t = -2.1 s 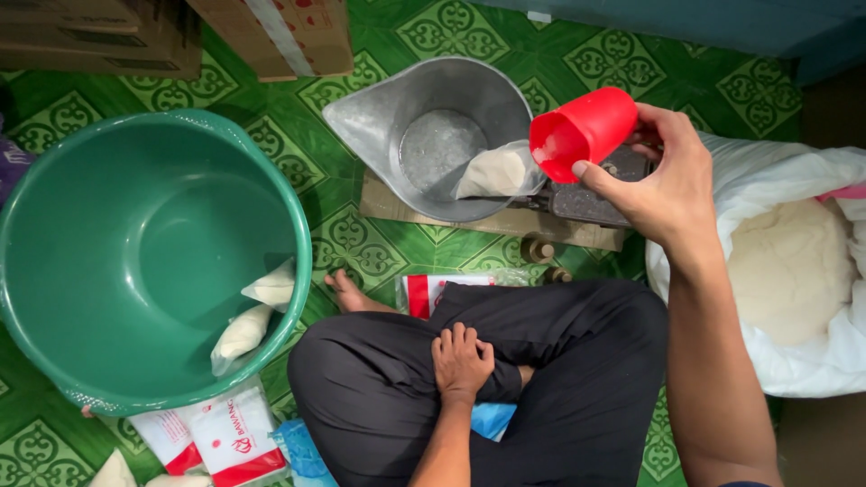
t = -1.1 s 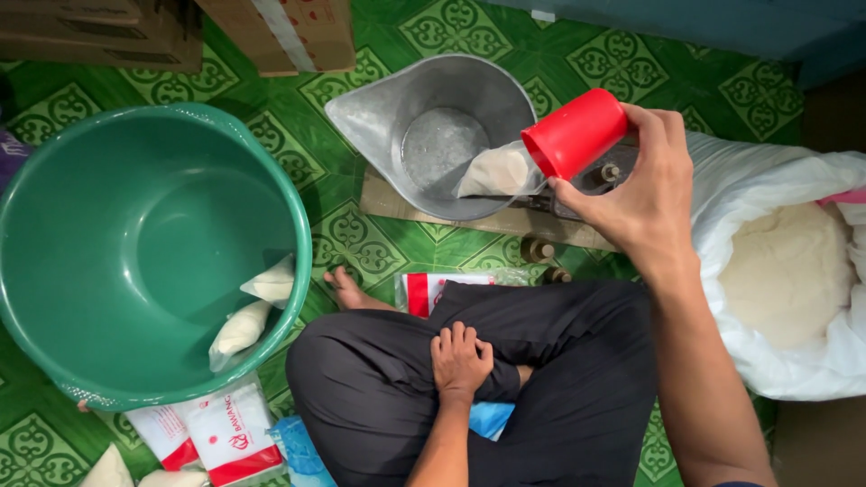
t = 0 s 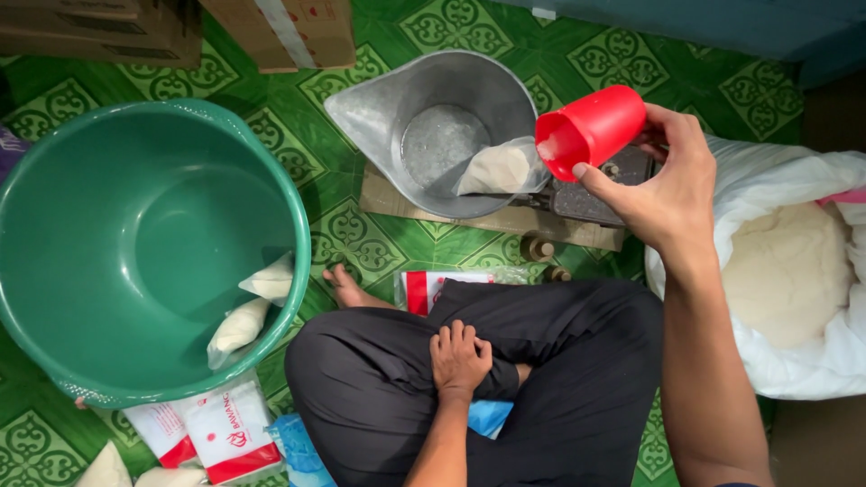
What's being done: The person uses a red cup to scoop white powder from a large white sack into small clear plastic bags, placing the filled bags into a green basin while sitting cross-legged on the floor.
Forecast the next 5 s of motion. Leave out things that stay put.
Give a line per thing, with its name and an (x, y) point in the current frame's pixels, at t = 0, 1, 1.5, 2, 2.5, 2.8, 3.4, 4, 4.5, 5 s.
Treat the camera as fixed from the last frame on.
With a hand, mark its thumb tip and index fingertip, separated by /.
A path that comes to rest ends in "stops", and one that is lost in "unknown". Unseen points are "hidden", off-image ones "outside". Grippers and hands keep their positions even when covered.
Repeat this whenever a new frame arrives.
red plastic cup: (589, 131) (575, 133) (574, 134) (589, 132) (589, 131) (586, 133) (572, 134) (577, 134) (590, 135) (624, 194)
right hand: (583, 170)/(635, 110) (561, 179)/(620, 110) (564, 177)/(622, 110) (586, 167)/(634, 112) (583, 168)/(636, 111) (577, 171)/(635, 114) (556, 178)/(619, 112) (568, 171)/(623, 119) (594, 161)/(631, 116) (636, 220)/(661, 176)

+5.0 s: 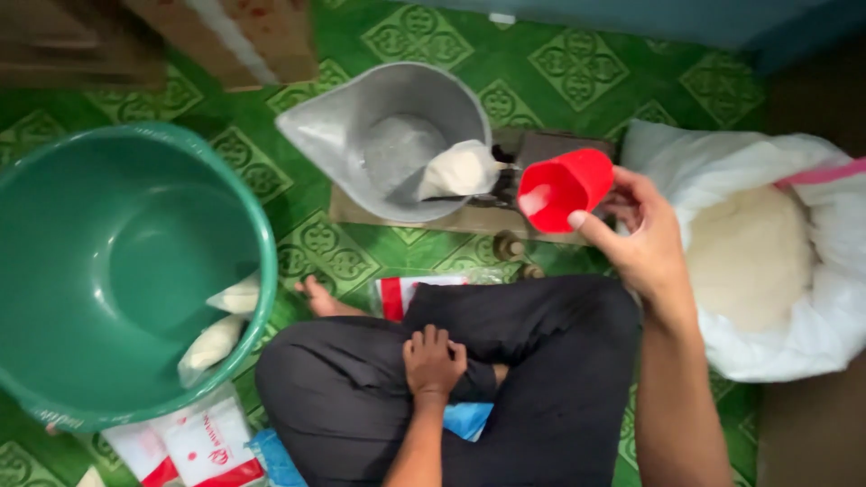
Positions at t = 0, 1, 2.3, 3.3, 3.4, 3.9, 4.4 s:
red plastic cup: (564, 189) (756, 271) (548, 332) (555, 258) (555, 214) (494, 145) (480, 144)
left hand: (449, 344)/(444, 345) (457, 344)/(453, 350) (448, 357)/(440, 357) (451, 341)/(447, 345) (449, 323)/(447, 329) (443, 203)/(433, 189) (451, 192)/(441, 184)
right hand: (575, 214)/(599, 170) (716, 292)/(802, 278) (571, 354)/(570, 314) (564, 285)/(583, 235) (560, 246)/(595, 193) (487, 187)/(533, 110) (472, 190)/(516, 112)

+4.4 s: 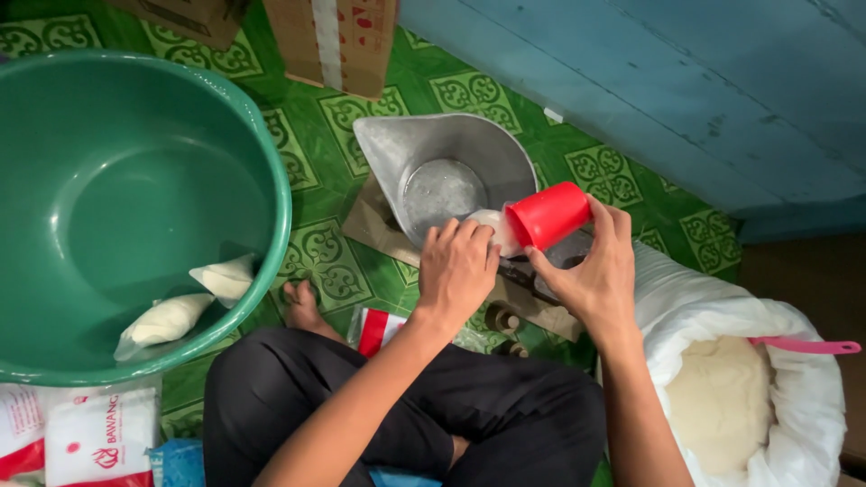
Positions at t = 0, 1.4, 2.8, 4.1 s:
red plastic cup: (548, 215) (578, 224) (606, 244) (628, 263)
small clear bag of white powder: (492, 231) (506, 232) (530, 235) hidden
left hand: (499, 248)/(490, 238) (496, 241)/(499, 228) (518, 220)/(526, 218) (547, 260)/(539, 230)
right hand: (527, 254)/(590, 199) (572, 247)/(619, 213) (603, 260)/(646, 235) (624, 279)/(665, 257)

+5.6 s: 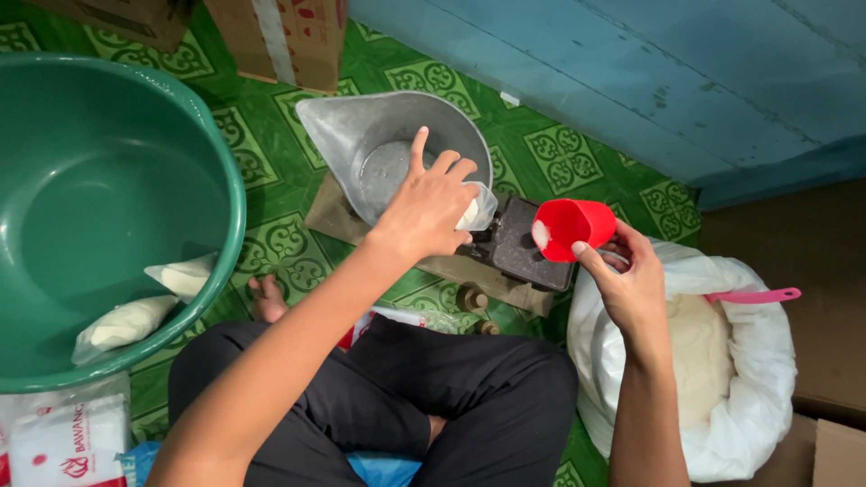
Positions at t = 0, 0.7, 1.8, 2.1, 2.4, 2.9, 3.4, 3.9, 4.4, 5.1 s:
red plastic cup: (572, 229) (568, 228) (572, 231) (573, 226) (552, 210) (524, 189) (514, 186) (525, 192) (530, 198) (529, 201)
small clear bag of white powder: (472, 208) (470, 208) (453, 211) stops
left hand: (465, 239)/(465, 196) (450, 217)/(457, 211) (436, 263)/(439, 244) (387, 330)/(385, 329) (383, 328)/(380, 328) (381, 322)/(381, 321) stops
right hand: (567, 244)/(606, 221) (561, 243)/(600, 219) (569, 246)/(603, 223) (567, 240)/(603, 218) (544, 230)/(592, 204) (510, 219)/(566, 177) (498, 221)/(556, 173) (510, 219)/(564, 184) (517, 221)/(570, 190) (517, 222)/(570, 193)

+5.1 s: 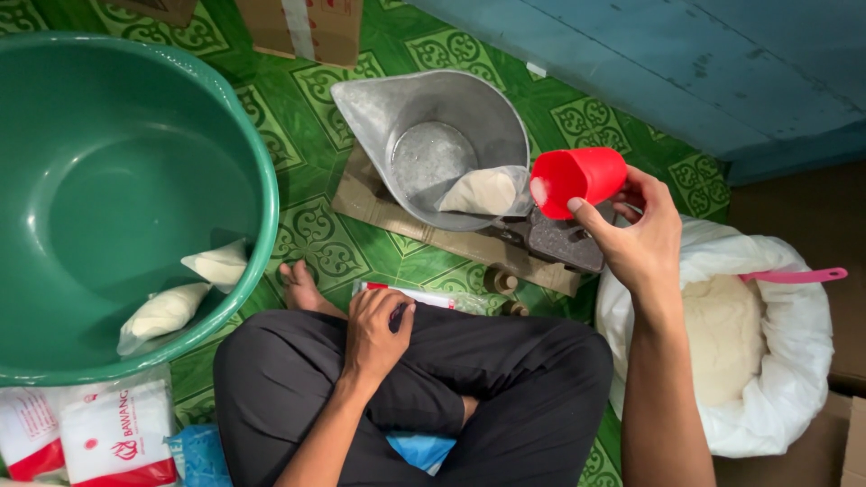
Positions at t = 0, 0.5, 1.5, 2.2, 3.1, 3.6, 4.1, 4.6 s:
red plastic cup: (576, 181) (576, 182) (573, 181) (567, 181) (564, 175) (603, 229) (724, 329) (668, 329)
right hand: (565, 205)/(619, 173) (565, 203)/(617, 172) (562, 207)/(616, 171) (552, 209)/(610, 172) (547, 205)/(606, 166) (602, 249)/(636, 222) (725, 346)/(754, 342) (665, 335)/(681, 319)

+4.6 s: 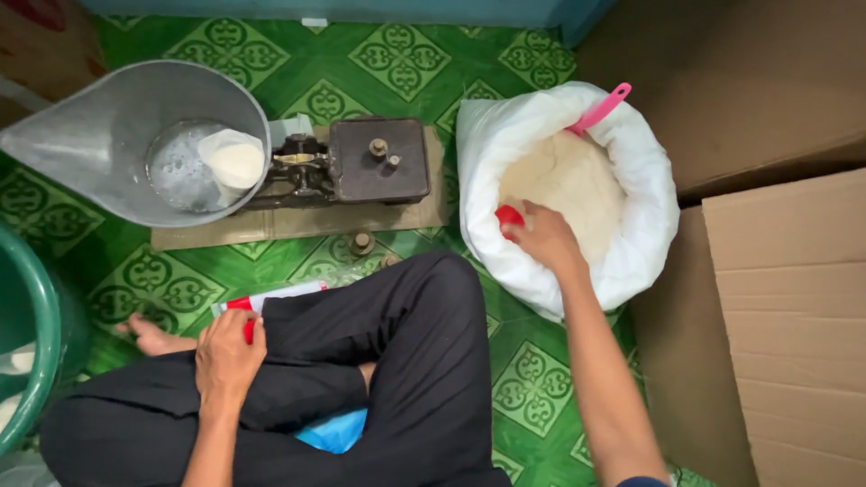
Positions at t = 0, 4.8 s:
small clear bag of white powder: (233, 161) (54, 286)
left hand: (258, 322)/(256, 320) (27, 311)/(26, 315)

